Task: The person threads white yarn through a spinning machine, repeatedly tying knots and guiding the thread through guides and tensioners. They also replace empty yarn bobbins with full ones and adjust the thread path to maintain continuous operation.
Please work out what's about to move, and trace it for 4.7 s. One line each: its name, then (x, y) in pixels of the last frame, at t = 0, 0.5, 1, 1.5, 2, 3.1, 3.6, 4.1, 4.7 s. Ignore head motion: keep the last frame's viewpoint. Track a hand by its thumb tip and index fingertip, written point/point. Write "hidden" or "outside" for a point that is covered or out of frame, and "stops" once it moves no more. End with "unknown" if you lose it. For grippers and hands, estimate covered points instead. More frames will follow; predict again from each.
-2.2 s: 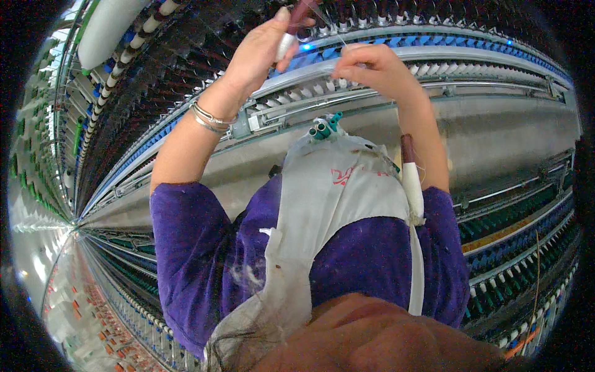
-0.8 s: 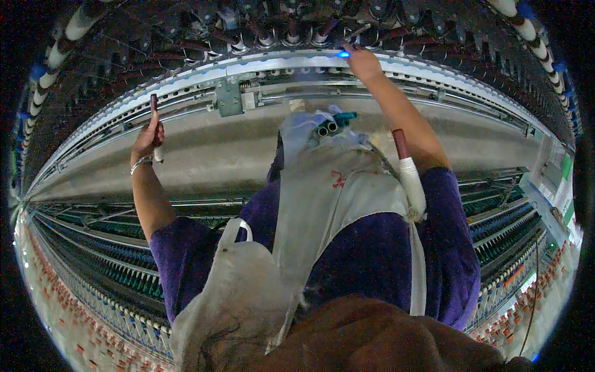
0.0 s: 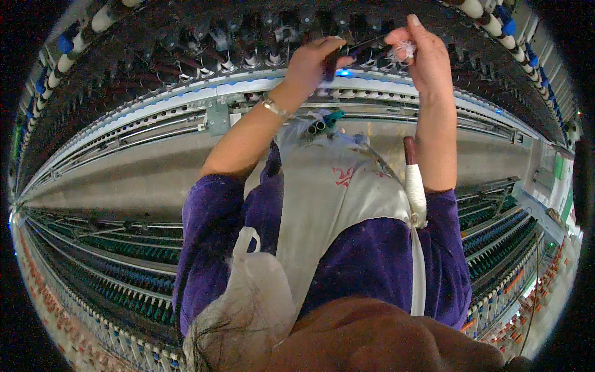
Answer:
maroon bobbin with a small band of white yarn: (332, 61) (329, 34) (339, 42) (349, 50) stops
white yarn strand: (372, 42) (374, 22) hidden hidden hidden hidden hidden hidden hidden
left hand: (347, 62)/(343, 40) (343, 48)/(330, 44) (330, 37)/(340, 12) unknown
right hand: (410, 19)/(389, 37) (466, 3)/outside (387, 52)/(382, 50) (323, 154)/(319, 151) (309, 137)/(307, 133) (389, 41)/(393, 37) (431, 10)/(437, 13) outside outside

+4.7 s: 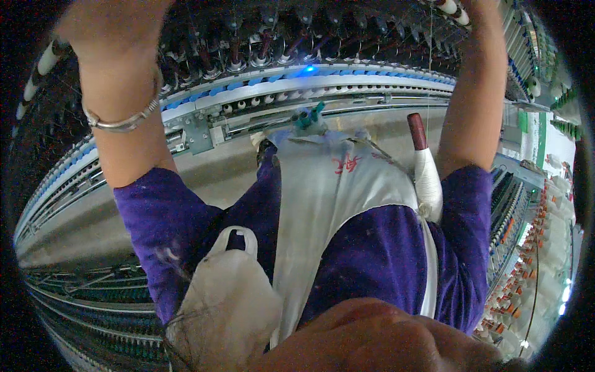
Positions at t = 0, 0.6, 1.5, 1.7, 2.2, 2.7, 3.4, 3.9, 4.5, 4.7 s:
left hand: (147, 18)/(144, 2) (381, 158)/(378, 159) (269, 105)/(264, 110) (271, 115)/(269, 120) (235, 144)/(225, 122) (255, 121)/(251, 113) (282, 78)/(277, 78) (292, 59)/(294, 64) (317, 57)/(314, 57) (317, 68)/(309, 64)
right hand: outside (346, 99)/(341, 93) (350, 102)/(343, 106) (362, 79)/(352, 78) (338, 114)/(329, 121) (337, 83)/(327, 86) (320, 70)/(319, 67) (326, 64)/(326, 59) (355, 88)/(344, 87) (346, 74)/(334, 74)

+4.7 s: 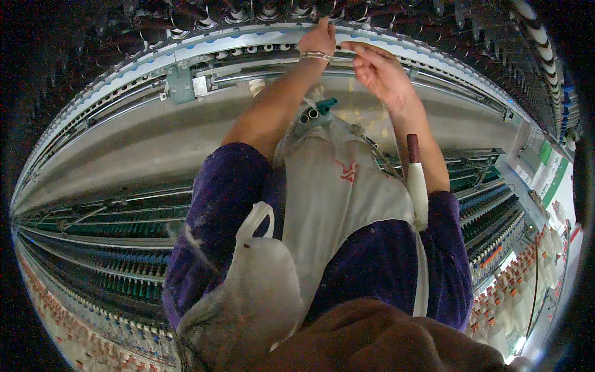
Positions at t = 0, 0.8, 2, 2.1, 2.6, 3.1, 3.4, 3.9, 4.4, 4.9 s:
maroon bobbin with a small band of white yarn: hidden hidden (344, 23) (344, 32) (331, 44) (336, 74) (144, 98) (109, 103) (119, 113) (130, 108)
left hand: (333, 27)/(325, 21) (373, 14)/(384, 26) outside outside outside (332, 95)/(340, 83) (148, 107)/(146, 91) (117, 90)/(114, 102) (134, 105)/(128, 106) (153, 92)/(146, 88)
right hand: (360, 49)/(346, 45) (380, 20)/(362, 21) (429, 13)/(420, 7) (403, 33)/(377, 22) (331, 53)/(349, 55) (426, 18)/(422, 30) (338, 35)/(338, 29) (328, 23)/(322, 10) (305, 44)/(303, 43) (344, 41)/(326, 39)

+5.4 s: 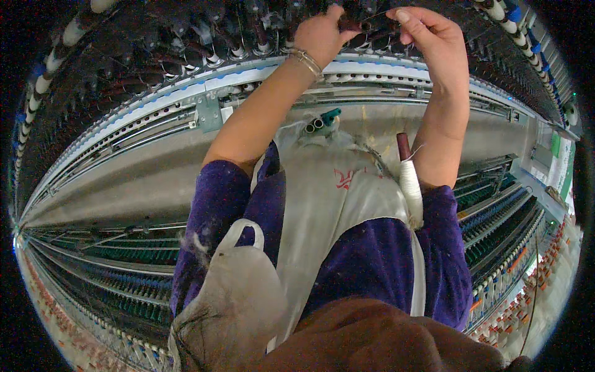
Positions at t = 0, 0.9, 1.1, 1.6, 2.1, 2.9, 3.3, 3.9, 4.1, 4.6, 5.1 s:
left hand: (356, 33)/(340, 21) (311, 84)/(307, 72) (309, 75)/(316, 63) outside outside/(369, 14) (437, 41)/(433, 33) unknown

